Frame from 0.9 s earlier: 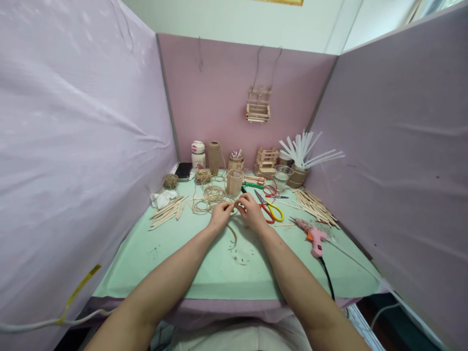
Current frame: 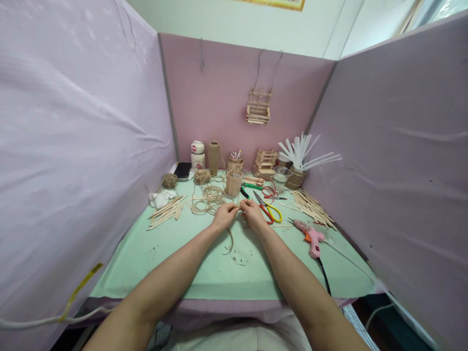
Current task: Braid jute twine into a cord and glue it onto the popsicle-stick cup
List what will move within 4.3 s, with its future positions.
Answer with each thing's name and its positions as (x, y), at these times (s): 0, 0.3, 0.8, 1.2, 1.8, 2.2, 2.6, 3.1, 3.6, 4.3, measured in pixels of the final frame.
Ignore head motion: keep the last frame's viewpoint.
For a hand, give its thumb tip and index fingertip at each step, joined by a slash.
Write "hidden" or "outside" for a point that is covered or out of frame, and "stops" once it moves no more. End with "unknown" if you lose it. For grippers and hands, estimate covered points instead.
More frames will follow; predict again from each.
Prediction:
left hand: (239, 209)/(241, 213) (238, 206)/(237, 215) (235, 206)/(235, 208) (236, 205)/(235, 207) (236, 204)/(235, 204) (234, 205)/(234, 206) (234, 202)/(233, 205) (237, 209)/(236, 215) (243, 211)/(244, 214) (243, 211)/(244, 215)
right hand: (240, 201)/(241, 205) (238, 202)/(239, 204) (238, 202)/(239, 200) (237, 204)/(240, 201) (237, 204)/(234, 205) (237, 204)/(235, 206) (236, 203)/(234, 204) (238, 203)/(239, 207) (250, 197)/(251, 201) (241, 201)/(243, 204)

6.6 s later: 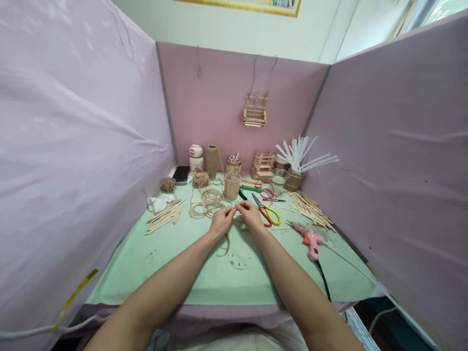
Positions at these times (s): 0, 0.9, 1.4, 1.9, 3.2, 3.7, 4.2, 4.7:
left hand: (235, 209)/(237, 215) (233, 209)/(232, 213) (232, 209)/(233, 210) (232, 206)/(233, 206) (232, 205)/(231, 208) (235, 210)/(235, 216) (242, 215)/(241, 221) (237, 208)/(240, 209)
right hand: (235, 204)/(236, 206) (236, 205)/(238, 202) (235, 207)/(236, 204) (238, 204)/(237, 205) (234, 206)/(234, 209) (234, 205)/(235, 209) (247, 201)/(247, 206) (245, 196)/(246, 203)

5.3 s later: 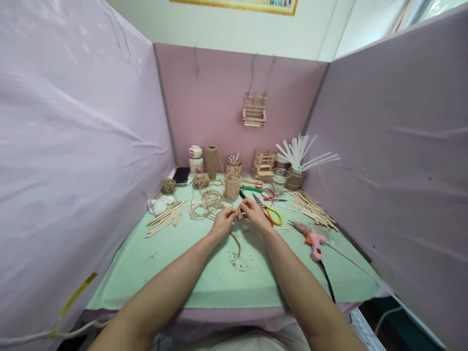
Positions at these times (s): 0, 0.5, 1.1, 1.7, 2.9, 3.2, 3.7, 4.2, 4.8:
braided jute cord: (235, 237) (234, 237) (238, 237) (226, 234) (240, 170) (237, 170) (231, 182) (230, 194) (230, 197)
left hand: (239, 213)/(241, 216) (238, 209)/(240, 210) (239, 209)/(240, 212) (237, 208)/(240, 214) (221, 165)/(223, 166) (220, 166)/(222, 167) (217, 183)/(219, 182) (222, 190)/(223, 192) (225, 195)/(227, 197)
right hand: (239, 203)/(241, 207) (242, 203)/(243, 209) (239, 203)/(240, 207) (245, 199)/(245, 200) (266, 172)/(269, 177) (256, 170)/(260, 175) (247, 185)/(249, 186) (237, 194)/(238, 194) (234, 195)/(233, 195)

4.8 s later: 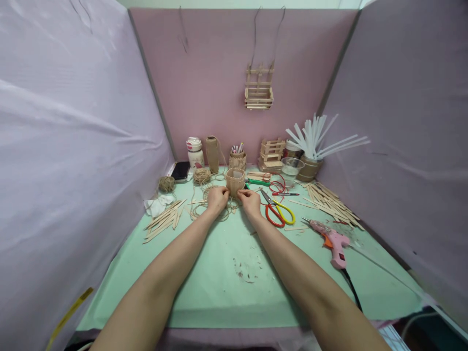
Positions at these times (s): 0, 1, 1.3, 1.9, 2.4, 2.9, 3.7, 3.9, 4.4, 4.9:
braided jute cord: (234, 193) (235, 191) (236, 190) (235, 191) (234, 185) (236, 151) (235, 241) (227, 239) (233, 211) (233, 211)
left hand: (228, 191)/(230, 193) (232, 191)/(234, 193) (232, 191)/(234, 192) (231, 191)/(234, 192) (227, 187)/(231, 189) (220, 150)/(223, 148) (235, 202)/(239, 207) (239, 208)/(239, 207) (237, 207)/(236, 207) (237, 207)/(239, 211)
right hand: (238, 192)/(237, 191) (239, 189)/(237, 189) (239, 190)/(237, 189) (239, 190)/(236, 189) (243, 186)/(241, 186) (256, 156)/(257, 156) (238, 204)/(237, 206) (240, 202)/(240, 205) (239, 206)/(237, 204) (242, 205)/(241, 209)

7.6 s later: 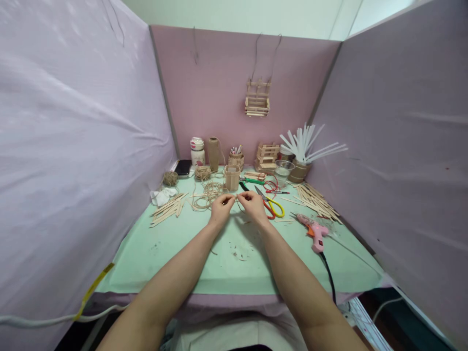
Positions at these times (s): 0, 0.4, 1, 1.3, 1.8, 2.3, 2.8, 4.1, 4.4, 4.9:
braided jute cord: (235, 199) (235, 200) (232, 199) (236, 201) (220, 241) (221, 235) (236, 201) (223, 234) (222, 238) (235, 202)
right hand: (239, 195)/(237, 197) (238, 196)/(237, 199) (234, 196)/(235, 199) (239, 195)/(239, 199) (246, 190)/(246, 194) (243, 190)/(241, 191) (239, 194)/(240, 198) stops

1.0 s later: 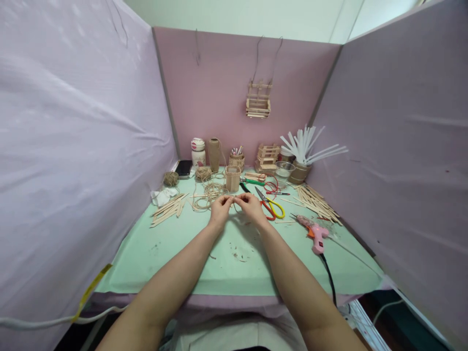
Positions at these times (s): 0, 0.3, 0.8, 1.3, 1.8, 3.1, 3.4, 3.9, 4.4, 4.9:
braided jute cord: (233, 200) (237, 202) (220, 241) (222, 235) (236, 202) (224, 234) (222, 238) (236, 202) stops
left hand: (234, 197)/(234, 199) (238, 201)/(238, 204) (241, 203)/(241, 207) (235, 198)/(237, 201) (239, 202)/(240, 204) (236, 199)/(238, 199) (236, 199)/(237, 200) (238, 201)/(239, 204) (235, 199)/(237, 203) (235, 198)/(237, 201)
right hand: (235, 197)/(236, 200) (239, 196)/(239, 200) (247, 190)/(247, 194) (243, 190)/(241, 192) (239, 195)/(240, 199) stops

